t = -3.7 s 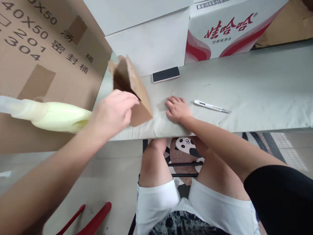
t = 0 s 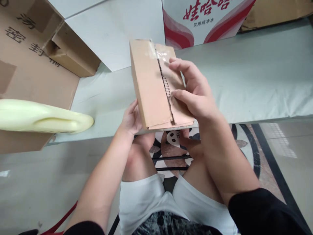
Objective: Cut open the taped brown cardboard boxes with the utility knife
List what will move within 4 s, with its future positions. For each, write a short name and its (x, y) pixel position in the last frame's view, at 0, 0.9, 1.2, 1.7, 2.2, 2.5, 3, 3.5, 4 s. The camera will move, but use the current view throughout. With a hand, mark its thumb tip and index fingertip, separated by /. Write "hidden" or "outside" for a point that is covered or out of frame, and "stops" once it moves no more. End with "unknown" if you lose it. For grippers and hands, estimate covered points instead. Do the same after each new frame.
small brown cardboard box with taped seam: (160, 85) (158, 104) (157, 103) (157, 106) (157, 120) (153, 118) stops
white utility knife: hidden (184, 96) (185, 90) (218, 36) (168, 93) (176, 101) (173, 105) (172, 106) (175, 107)
left hand: (139, 97)/(150, 95) (152, 92)/(157, 82) (153, 91)/(158, 83) (146, 90)/(147, 76) (139, 96)/(140, 88) (134, 99)/(141, 92) (135, 101)/(142, 93) (135, 101)/(142, 93) (133, 100)/(142, 94)
right hand: (170, 91)/(163, 68) (189, 96)/(186, 89) (187, 98)/(186, 97) (179, 54)/(203, 54) (140, 85)/(146, 89) (148, 93)/(151, 92) (149, 96)/(149, 94) (148, 97)/(150, 95) (150, 100)/(151, 98)

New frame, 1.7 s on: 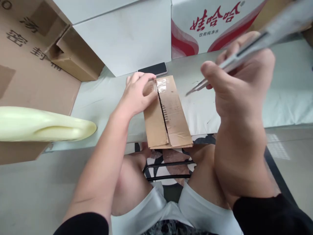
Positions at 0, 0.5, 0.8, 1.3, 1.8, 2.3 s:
small brown cardboard box with taped seam: (167, 112) (172, 129) (168, 127) stops
white utility knife: (249, 49) (184, 102) (188, 108) (184, 113) (184, 113) (186, 115)
left hand: (156, 96)/(158, 83) (153, 104)/(151, 95) (146, 106)/(153, 99) stops
right hand: (204, 65)/(233, 65) (159, 94)/(162, 97) (162, 101)/(165, 100) (164, 104)/(164, 101) (163, 105)/(164, 103) (164, 108)/(165, 106)

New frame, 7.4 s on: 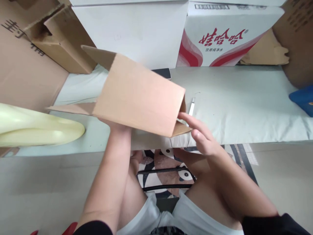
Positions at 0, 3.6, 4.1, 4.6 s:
small brown cardboard box with taped seam: (139, 95) (157, 110) (166, 125) (172, 118)
right hand: (191, 131)/(173, 117) (218, 106)/(200, 116) (191, 118)/(194, 114) (207, 103)/(199, 108)

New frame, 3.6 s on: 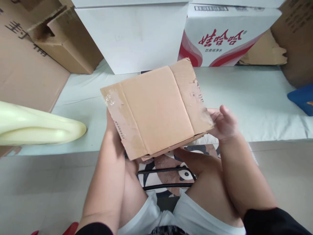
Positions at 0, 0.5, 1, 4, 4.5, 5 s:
small brown cardboard box with taped seam: (157, 110) (166, 124) (172, 118) (261, 50) stops
brown cardboard box with tabbed flaps and clear tape: (68, 44) (68, 44) (68, 44) (68, 44) (68, 44) (64, 69)
right hand: (218, 104)/(201, 115) (191, 117)/(194, 113) (206, 102)/(199, 108) (236, 82)/(240, 79) (143, 83)/(138, 83) unknown

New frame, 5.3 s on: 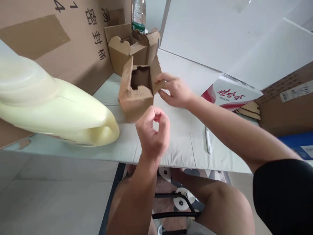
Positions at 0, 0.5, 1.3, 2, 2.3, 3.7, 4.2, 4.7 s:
brown cardboard box with tabbed flaps and clear tape: (138, 88) (240, 149) (242, 138) (231, 142) (227, 142) (250, 119) (252, 128) (220, 131)
left hand: (165, 118)/(166, 128) (210, 121)/(202, 116) (201, 122)/(196, 112) (198, 128)/(201, 121) (200, 131)/(203, 119) unknown
right hand: (162, 91)/(159, 96) (243, 166)/(244, 172) (224, 154)/(245, 139) (233, 162)/(235, 144) (230, 159)/(226, 143) (255, 156)/(240, 137) (253, 146)/(236, 134) (223, 141)/(217, 137)

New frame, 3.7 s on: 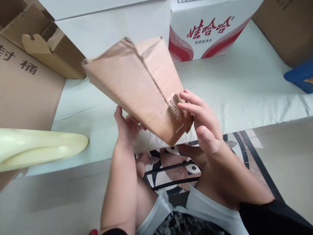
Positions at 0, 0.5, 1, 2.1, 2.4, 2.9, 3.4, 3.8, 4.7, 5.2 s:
brown cardboard box with tabbed flaps and clear tape: (142, 88) (173, 95) (163, 106) stops
right hand: (194, 132)/(173, 111) (196, 116)/(179, 105) (179, 115)/(171, 113) (153, 212)/(140, 204) (151, 192)/(137, 182) (155, 221)/(138, 212) (153, 185)/(135, 178) (154, 198)/(135, 196) (158, 190)/(137, 185) (182, 116)/(177, 109)

